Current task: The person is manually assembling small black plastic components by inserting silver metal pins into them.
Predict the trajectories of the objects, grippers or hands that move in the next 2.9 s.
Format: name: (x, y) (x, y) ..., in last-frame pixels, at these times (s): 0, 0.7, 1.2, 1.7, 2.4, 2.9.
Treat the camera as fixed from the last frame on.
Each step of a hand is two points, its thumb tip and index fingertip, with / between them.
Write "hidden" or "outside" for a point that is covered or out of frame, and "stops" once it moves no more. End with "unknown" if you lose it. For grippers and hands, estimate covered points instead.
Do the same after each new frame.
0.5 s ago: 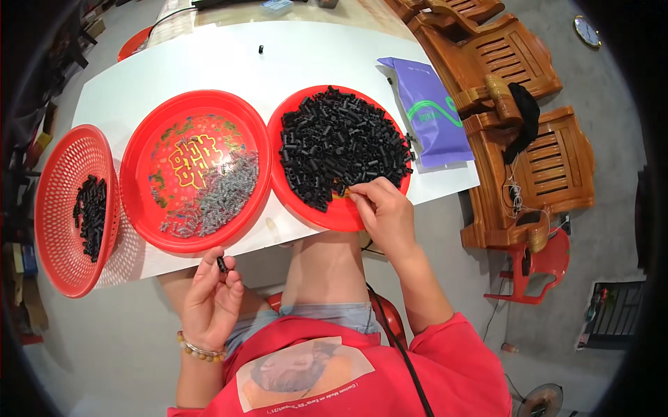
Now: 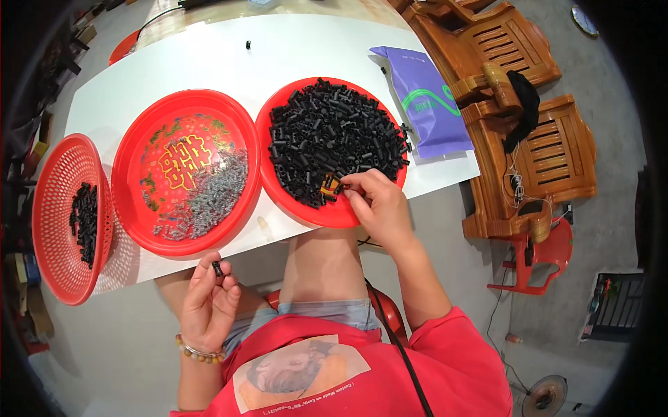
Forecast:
small black plastic sleeve: (217, 269) (222, 268) (226, 268) (233, 268) (246, 270) (244, 273)
small black plastic piece: hidden hidden hidden (355, 193) (257, 281) (253, 283)
left hand: (206, 270)/(212, 251) (210, 269)/(219, 254) (215, 270)/(223, 253) (222, 270)/(229, 253) (234, 274)/(242, 256) (234, 277)/(241, 257)
right hand: (350, 191)/(347, 183) (357, 188)/(357, 182) (338, 184)/(341, 181) (346, 189)/(349, 187) (270, 283)/(270, 275) (265, 284)/(268, 278)

